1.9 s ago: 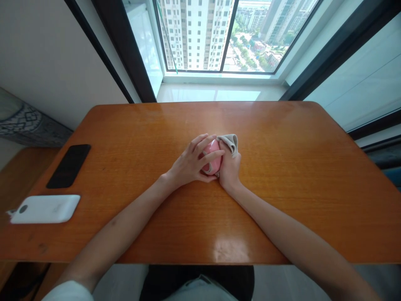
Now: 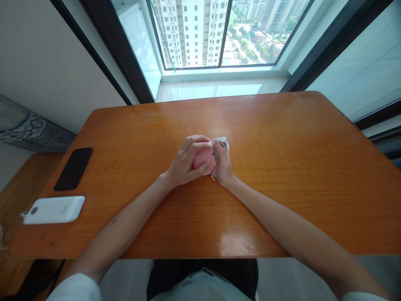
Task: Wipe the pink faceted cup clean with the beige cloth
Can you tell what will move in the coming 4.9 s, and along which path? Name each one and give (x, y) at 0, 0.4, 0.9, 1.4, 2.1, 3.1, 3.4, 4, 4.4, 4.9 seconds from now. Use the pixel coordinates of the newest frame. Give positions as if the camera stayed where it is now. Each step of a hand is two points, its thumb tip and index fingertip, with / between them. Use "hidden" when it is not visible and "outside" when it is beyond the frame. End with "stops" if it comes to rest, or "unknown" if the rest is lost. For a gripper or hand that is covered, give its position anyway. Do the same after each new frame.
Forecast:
pink faceted cup: (204, 159) (202, 161) (200, 162) (202, 162) (200, 163) (201, 163) (200, 162) (199, 164) stops
beige cloth: (221, 147) (220, 150) (218, 151) (219, 149) (217, 152) (218, 148) (218, 149) (215, 153) stops
left hand: (210, 165)/(212, 147) (200, 142)/(205, 144) (187, 137)/(199, 143) (206, 164)/(210, 151) (198, 139)/(203, 148) (205, 171)/(210, 159) (203, 159)/(207, 151) (196, 141)/(201, 147) (196, 144)/(198, 152) (188, 140)/(193, 141)
right hand: (216, 139)/(212, 150) (212, 142)/(208, 154) (208, 142)/(205, 155) (212, 140)/(207, 151) (208, 146)/(203, 158) (211, 141)/(205, 154) (210, 142)/(204, 154) (205, 147)/(204, 160) (203, 150)/(204, 163) (204, 147)/(204, 162)

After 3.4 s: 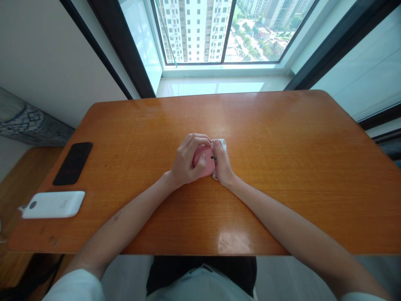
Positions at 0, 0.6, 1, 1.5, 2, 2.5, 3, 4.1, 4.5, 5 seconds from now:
left hand: (207, 155)/(212, 148) (199, 138)/(205, 144) (199, 140)/(201, 149) (191, 136)/(196, 138) (192, 158)/(201, 155) (208, 173)/(213, 157) (207, 158)/(212, 150) (191, 136)/(199, 145) (200, 165)/(208, 154) (200, 142)/(206, 145)
right hand: (215, 139)/(207, 151) (209, 144)/(207, 157) (207, 147)/(208, 161) (208, 143)/(207, 159) (207, 144)/(206, 159) (211, 140)/(206, 155) (212, 142)/(207, 153) (205, 147)/(208, 161) (207, 144)/(207, 158) (210, 143)/(207, 155)

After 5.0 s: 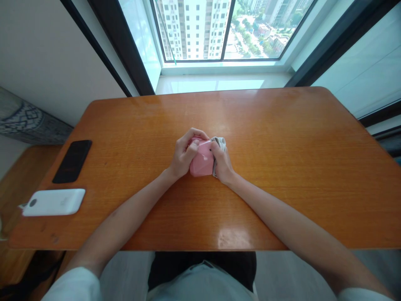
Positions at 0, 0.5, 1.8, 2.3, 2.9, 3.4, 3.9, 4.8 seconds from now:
left hand: (201, 139)/(206, 142) (197, 131)/(203, 143) (203, 168)/(209, 153) (204, 149)/(211, 144) (200, 133)/(204, 143) (190, 144)/(201, 143) (200, 156)/(207, 147) (195, 131)/(201, 141)
right hand: (210, 140)/(208, 152) (207, 143)/(210, 156) (209, 139)/(210, 153) (210, 140)/(208, 151) (205, 146)/(208, 157) (204, 142)/(209, 156) (206, 142)/(208, 155) (201, 148)/(206, 158)

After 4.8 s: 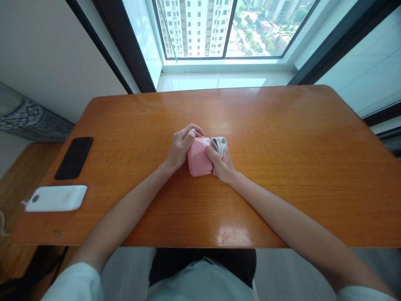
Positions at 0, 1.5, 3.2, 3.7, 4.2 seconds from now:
pink faceted cup: (200, 156) (199, 159) (211, 153) (209, 151) (209, 151)
beige cloth: (219, 146) (218, 147) hidden hidden (224, 139)
left hand: (197, 129)/(203, 138) (191, 136)/(197, 138) (207, 156)/(220, 146) (212, 154)/(211, 136) (205, 149)/(207, 135)

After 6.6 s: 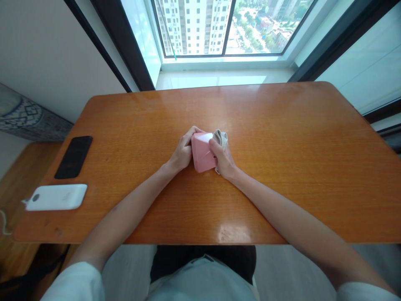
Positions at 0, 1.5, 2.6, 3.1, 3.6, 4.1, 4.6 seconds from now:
left hand: (202, 142)/(202, 141) (207, 146)/(215, 138) (205, 139)/(201, 147) (208, 156)/(215, 141) (211, 159)/(218, 144) (208, 144)/(207, 138) (203, 138)/(200, 146)
right hand: (208, 139)/(208, 149) (213, 136)/(207, 142) (210, 138)/(210, 149) (214, 133)/(212, 146) (218, 133)/(211, 144) (212, 137)/(213, 149) (214, 135)/(215, 147)

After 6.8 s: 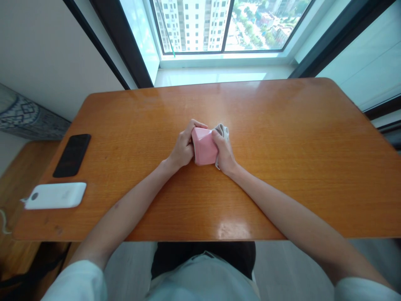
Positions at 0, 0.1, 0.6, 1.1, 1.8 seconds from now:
left hand: (204, 137)/(205, 134) (202, 138)/(202, 136) (200, 136)/(203, 129) (210, 170)/(212, 133) (215, 167)/(211, 130)

